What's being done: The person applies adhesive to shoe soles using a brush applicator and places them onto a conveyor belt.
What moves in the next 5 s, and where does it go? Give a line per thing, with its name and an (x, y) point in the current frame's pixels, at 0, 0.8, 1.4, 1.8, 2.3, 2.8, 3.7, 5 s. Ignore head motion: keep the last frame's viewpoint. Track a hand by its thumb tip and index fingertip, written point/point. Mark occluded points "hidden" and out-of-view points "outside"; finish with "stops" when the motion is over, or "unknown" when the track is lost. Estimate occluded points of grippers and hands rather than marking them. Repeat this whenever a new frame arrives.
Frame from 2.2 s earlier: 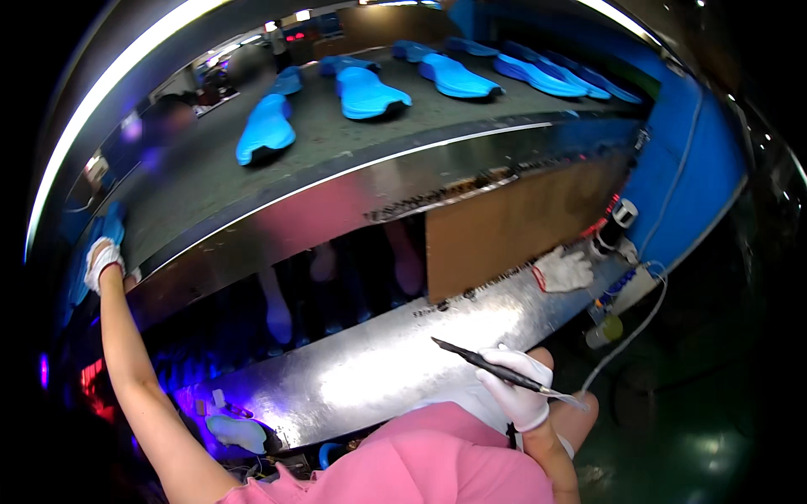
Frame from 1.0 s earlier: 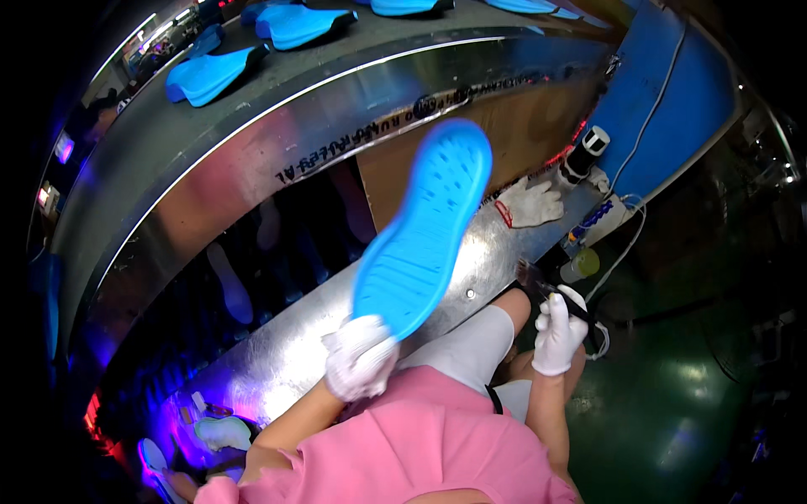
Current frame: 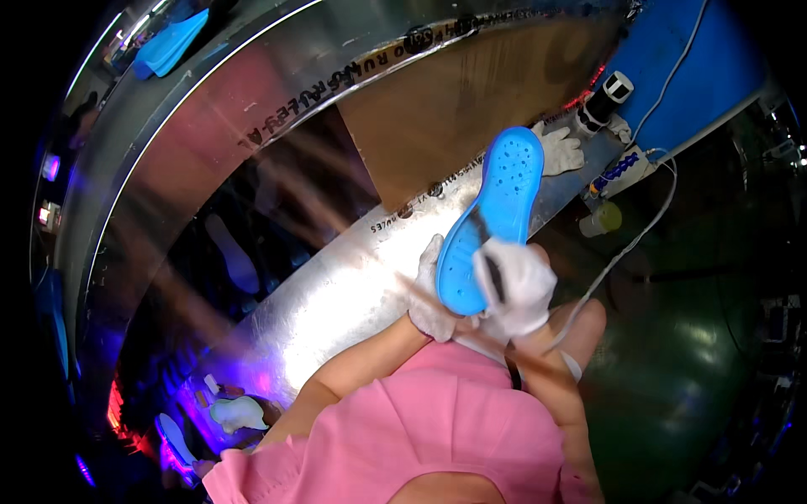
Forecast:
black brush applicator with tube: (490, 262) (511, 264) (468, 311) (499, 316) (510, 327) (536, 313) (496, 291) (563, 254)
blue shoe sole: (493, 220) (497, 203) (512, 232) (504, 247) (486, 244) (476, 230) (500, 215) hidden
left hand: (432, 239)/(484, 251) (422, 218)/(490, 245) (438, 213)/(462, 216) (442, 212)/(464, 217) (443, 210)/(452, 214) (416, 214)/(431, 190) (443, 226)/(487, 233) unknown
right hand: (485, 256)/(493, 247) (501, 284)/(504, 268) (476, 315)/(468, 299) (479, 326)/(478, 308) (510, 327)/(491, 305) (527, 317)/(519, 302) (504, 298)/(508, 284) (593, 295)/(610, 262)

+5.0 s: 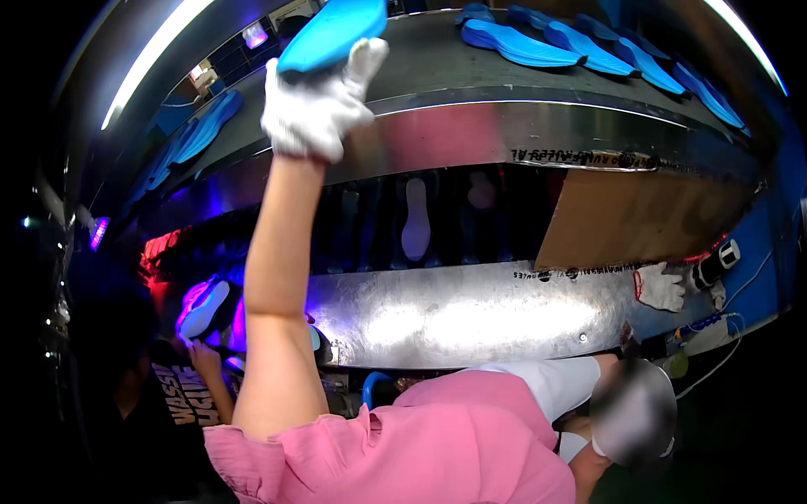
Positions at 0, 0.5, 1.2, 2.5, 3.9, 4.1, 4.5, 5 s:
black brush applicator with tube: (632, 349) (595, 328) (632, 371) (622, 339) (585, 354) (602, 352) (601, 351) (556, 360)
blue shoe sole: (332, 34) (211, 126) stops
blue shoe sole: (208, 126) (182, 145) (272, 95) (575, 303) (594, 278) (599, 274) (600, 272) (621, 293)
left hand: (283, 61)/(361, 43) (183, 160)/(178, 148) (277, 151)/(262, 143) (542, 296)/(581, 322) (551, 281)/(597, 294) (554, 270)/(606, 292) (545, 256)/(605, 282) (568, 240)/(613, 285)
right hand: (638, 387)/(660, 374) (602, 395)/(619, 357) (630, 376)/(636, 356) (613, 336)/(620, 335) (584, 352)/(591, 339) (593, 351)/(600, 339) (575, 348)/(586, 339) (555, 361)/(561, 345)

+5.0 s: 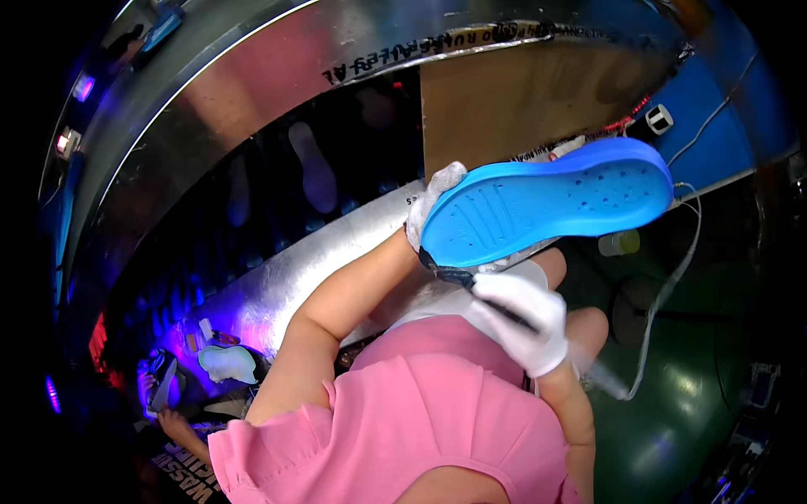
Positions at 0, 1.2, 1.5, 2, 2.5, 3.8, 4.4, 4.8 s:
black brush applicator with tube: (489, 300) (521, 276) (507, 276) (517, 286) (544, 278) (468, 240) (462, 264) (461, 266)
blue shoe sole: (546, 204) (509, 220) (509, 222) (499, 217) (492, 197) (79, 177) stops
blue shoe sole: (161, 30) (161, 30) (161, 30) (161, 30) (161, 30) (161, 30) (164, 21) (92, 109)
left hand: (452, 151)/(531, 188) (481, 179)/(499, 175) (470, 213)/(496, 174) (452, 191)/(470, 161) (448, 133)/(466, 167) (70, 274)/(82, 246) (190, 40)/(194, 14) (142, 79)/(133, 71)
right hand: (488, 300)/(488, 282) (508, 293)/(514, 269) (513, 293)/(511, 274) (515, 304)/(505, 283) (535, 293)/(538, 279) (469, 241)/(464, 232) (459, 264)/(456, 261) (461, 271)/(457, 268)

